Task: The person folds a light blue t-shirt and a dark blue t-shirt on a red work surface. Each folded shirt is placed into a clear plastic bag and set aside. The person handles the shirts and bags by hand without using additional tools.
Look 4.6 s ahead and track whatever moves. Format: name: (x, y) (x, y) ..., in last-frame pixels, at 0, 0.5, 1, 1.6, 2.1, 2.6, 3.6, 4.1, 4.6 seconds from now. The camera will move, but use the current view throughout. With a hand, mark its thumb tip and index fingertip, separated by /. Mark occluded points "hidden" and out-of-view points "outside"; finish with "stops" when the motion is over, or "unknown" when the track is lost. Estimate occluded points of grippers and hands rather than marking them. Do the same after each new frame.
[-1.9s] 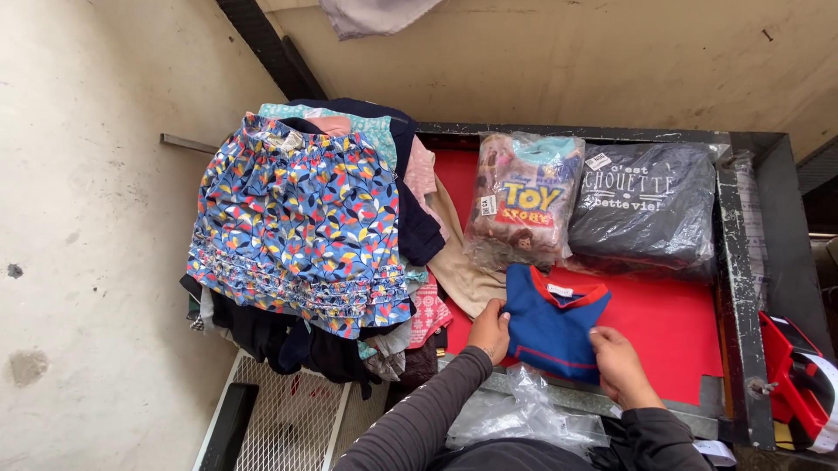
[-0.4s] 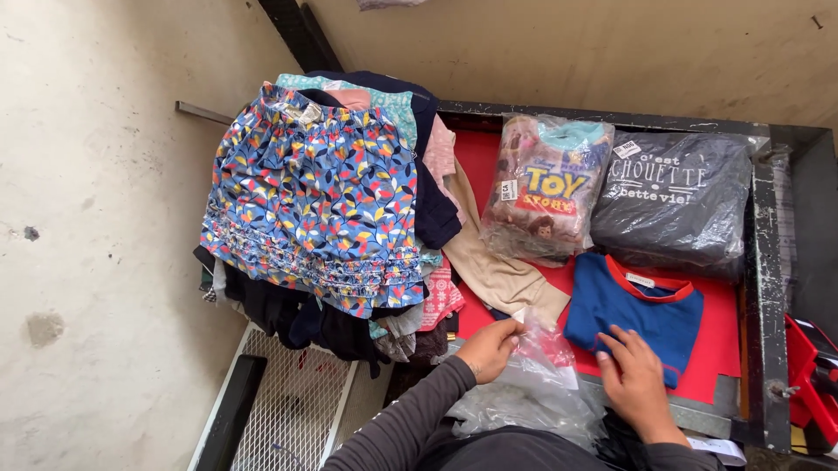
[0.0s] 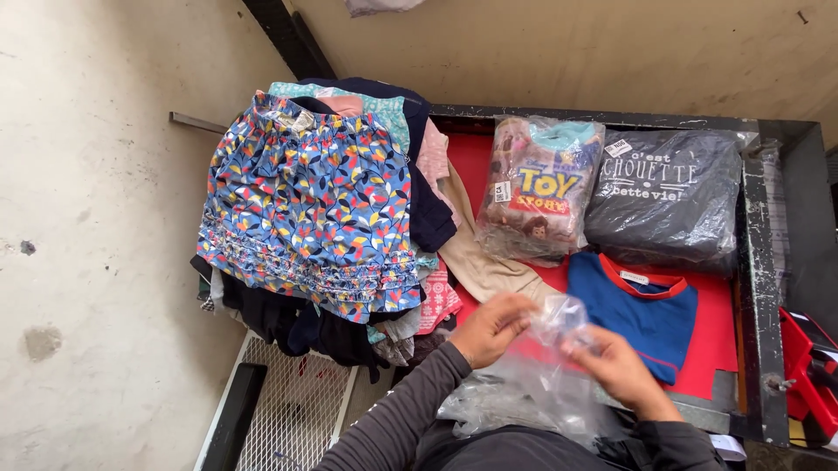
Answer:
blue t-shirt with red collar: (634, 314) (634, 314) (634, 314) (634, 314) (634, 314) (634, 314) (647, 308) (710, 331) (572, 349)
clear plastic bag: (547, 366) (568, 326) (592, 324) (534, 315) (527, 329) (535, 330) (541, 316) (549, 311) (547, 309)
left hand: (525, 319)/(533, 309) (478, 306)/(468, 284) (524, 315)/(520, 300) (488, 309)/(487, 304) (532, 315)/(538, 308) (480, 312)/(464, 291) (502, 344)/(514, 344) (524, 344)/(532, 314) (534, 346)/(564, 313)
right hand: (566, 350)/(559, 343) (638, 317)/(633, 316) (628, 313)/(622, 292) (593, 315)/(598, 307) (584, 327)/(577, 324) (606, 312)/(608, 305) (603, 330)/(646, 303) (680, 345)/(687, 323) (564, 369)/(558, 337)

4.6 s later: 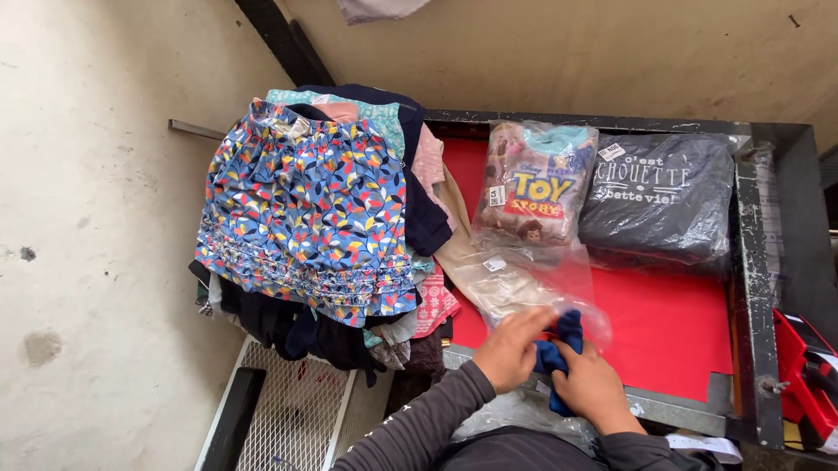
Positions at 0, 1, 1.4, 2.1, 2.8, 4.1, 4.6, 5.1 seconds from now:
blue t-shirt with red collar: (560, 351) (511, 325) (534, 332) (538, 316) (548, 315) stops
clear plastic bag: (540, 311) (513, 318) (543, 331) (544, 323) (550, 323) (547, 324) (552, 328) (547, 332)
left hand: (527, 348)/(556, 315) (508, 354)/(490, 324) (517, 358)/(481, 324) (552, 409)/(557, 401) (510, 381)/(507, 351) (512, 384)/(510, 368) (545, 393)/(537, 363) (551, 398)/(535, 400)
right hand: (558, 372)/(552, 340) (549, 341)/(558, 313) (561, 350)/(569, 352) (559, 353)/(565, 347) (561, 386)/(567, 359) (561, 381)/(567, 349) (551, 399)/(553, 378) (582, 341)/(606, 331)

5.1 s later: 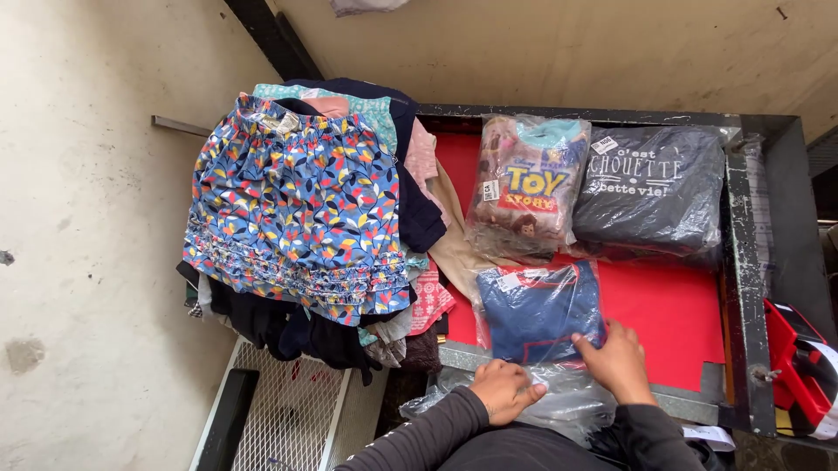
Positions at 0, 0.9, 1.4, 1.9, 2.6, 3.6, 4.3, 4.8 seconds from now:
blue t-shirt with red collar: (541, 314) (547, 305) (547, 305) (547, 305) (547, 337) stops
clear plastic bag: (542, 327) (550, 320) (549, 315) (548, 317) (547, 345) stops
left hand: (548, 394)/(531, 396) (512, 348)/(474, 317) (494, 352)/(467, 324) (458, 341)/(466, 321) (499, 364)/(497, 355) (474, 334)/(479, 337) (489, 359)/(491, 359) (482, 323)/(485, 326)
right hand: (577, 336)/(600, 325) (537, 369)/(537, 342) (602, 382)/(627, 363) (655, 371)/(661, 336) (616, 369)/(606, 365) (606, 384)/(596, 387) (607, 353)/(590, 374) (605, 345)/(597, 369)

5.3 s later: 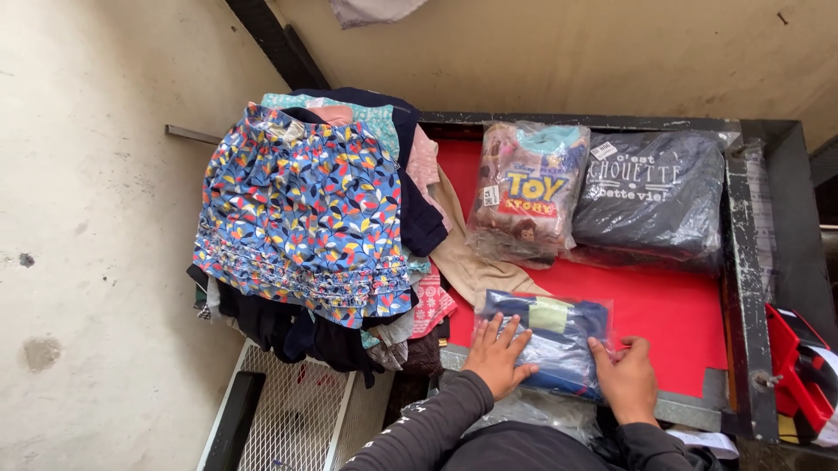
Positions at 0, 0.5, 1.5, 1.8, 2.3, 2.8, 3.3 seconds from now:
blue t-shirt with red collar: (546, 343) (541, 337) (548, 338) (552, 343) (584, 306) (561, 335) (551, 329)
clear plastic bag: (546, 343) (541, 337) (548, 338) (552, 343) (584, 306) (561, 335) (551, 329)
left hand: (539, 366)/(531, 327) (535, 340)/(527, 297) (536, 336)/(526, 299) (532, 341)/(526, 301) (499, 316)/(528, 330) (516, 340)/(518, 317) (507, 349)/(484, 343)
right hand: (595, 337)/(622, 343) (545, 337)/(547, 304) (571, 331)/(575, 305) (578, 337)/(592, 330) (567, 385)/(562, 366) (596, 353)/(606, 372) (598, 326)/(637, 309)

